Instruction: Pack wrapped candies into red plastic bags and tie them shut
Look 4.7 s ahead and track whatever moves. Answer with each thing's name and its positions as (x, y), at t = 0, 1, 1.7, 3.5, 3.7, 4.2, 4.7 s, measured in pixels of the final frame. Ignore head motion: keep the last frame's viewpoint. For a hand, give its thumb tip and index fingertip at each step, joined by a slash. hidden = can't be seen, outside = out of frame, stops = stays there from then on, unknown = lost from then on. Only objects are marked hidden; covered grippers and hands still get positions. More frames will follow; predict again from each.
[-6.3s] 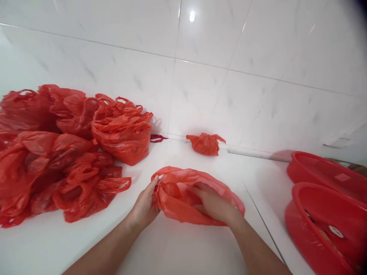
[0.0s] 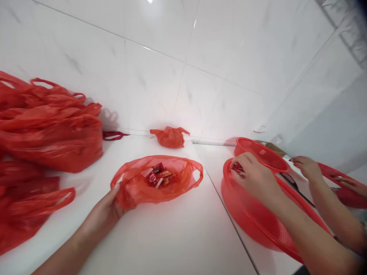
red plastic bag for candies: (156, 181) (158, 181) (156, 169) (155, 174) (158, 175) (158, 176) (159, 179)
left hand: (121, 183)/(135, 179) (133, 185)/(138, 177) unknown
right hand: (236, 170)/(234, 169) (185, 173)/(188, 171) (210, 143)/(209, 138) (153, 161)/(148, 156) (159, 154)/(159, 162) (170, 151)/(157, 158) (160, 164)/(159, 160)

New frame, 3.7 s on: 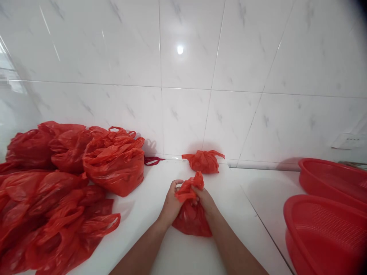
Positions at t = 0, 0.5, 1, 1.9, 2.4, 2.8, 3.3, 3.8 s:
red plastic bag for candies: (192, 210) (191, 211) (193, 214) (202, 212) (199, 217) (199, 218) (161, 224) (28, 183)
left hand: (192, 194)/(187, 183) (180, 184)/(189, 189) (185, 189)/(189, 186) (195, 205)/(204, 197) (229, 268)/(225, 268) (214, 238)/(213, 214) (150, 218)/(163, 203) (14, 174)/(7, 167)
right hand: (191, 185)/(192, 193) (202, 181)/(189, 188) (193, 195)/(192, 189) (208, 186)/(210, 181) (206, 187)/(208, 185) unknown

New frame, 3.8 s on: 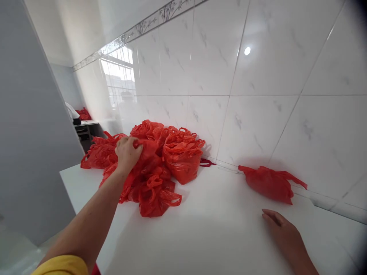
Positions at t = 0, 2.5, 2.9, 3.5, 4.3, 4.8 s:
bunch of red plastic bags: (100, 153) (95, 161) (127, 166) (236, 183) (229, 168) (229, 166)
thin red plastic bag: hidden hidden hidden (253, 195) (249, 177) (261, 175)
left hand: (142, 147)/(139, 142) (110, 157)/(108, 156) unknown

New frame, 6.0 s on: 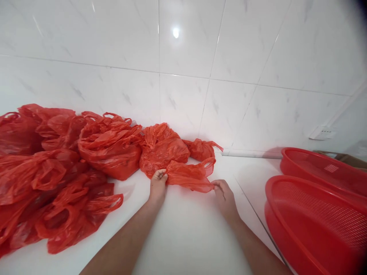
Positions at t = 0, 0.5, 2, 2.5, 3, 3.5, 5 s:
thin red plastic bag: (189, 176) (195, 191) (204, 175) (209, 175) (208, 176) (212, 191) (194, 197)
left hand: (169, 174)/(166, 171) (178, 175)/(177, 175) (178, 165)/(176, 164) (169, 160)/(169, 161) (166, 161)/(171, 164) (172, 175)/(165, 180) (164, 185)/(171, 187)
right hand: (216, 188)/(212, 186) (204, 188)/(207, 175) (233, 175)/(237, 173) (262, 169)/(257, 156) (240, 185)/(258, 159) (241, 199)/(254, 175) (199, 167)/(192, 162)

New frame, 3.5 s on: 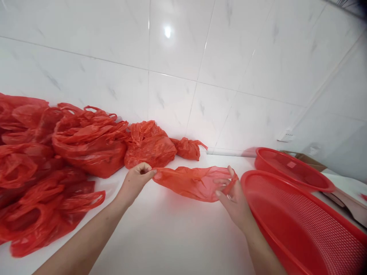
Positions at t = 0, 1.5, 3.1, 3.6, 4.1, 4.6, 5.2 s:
thin red plastic bag: (194, 183) (177, 189) (154, 176) (160, 178) (182, 182) (183, 170) (190, 144)
left hand: (157, 170)/(150, 175) (149, 180)/(156, 182) (145, 178)/(151, 166) (147, 174)/(148, 158) (177, 194)/(179, 179) (184, 171)/(185, 165) (175, 176)/(178, 172)
right hand: (218, 189)/(230, 169) (183, 161)/(177, 157) unknown

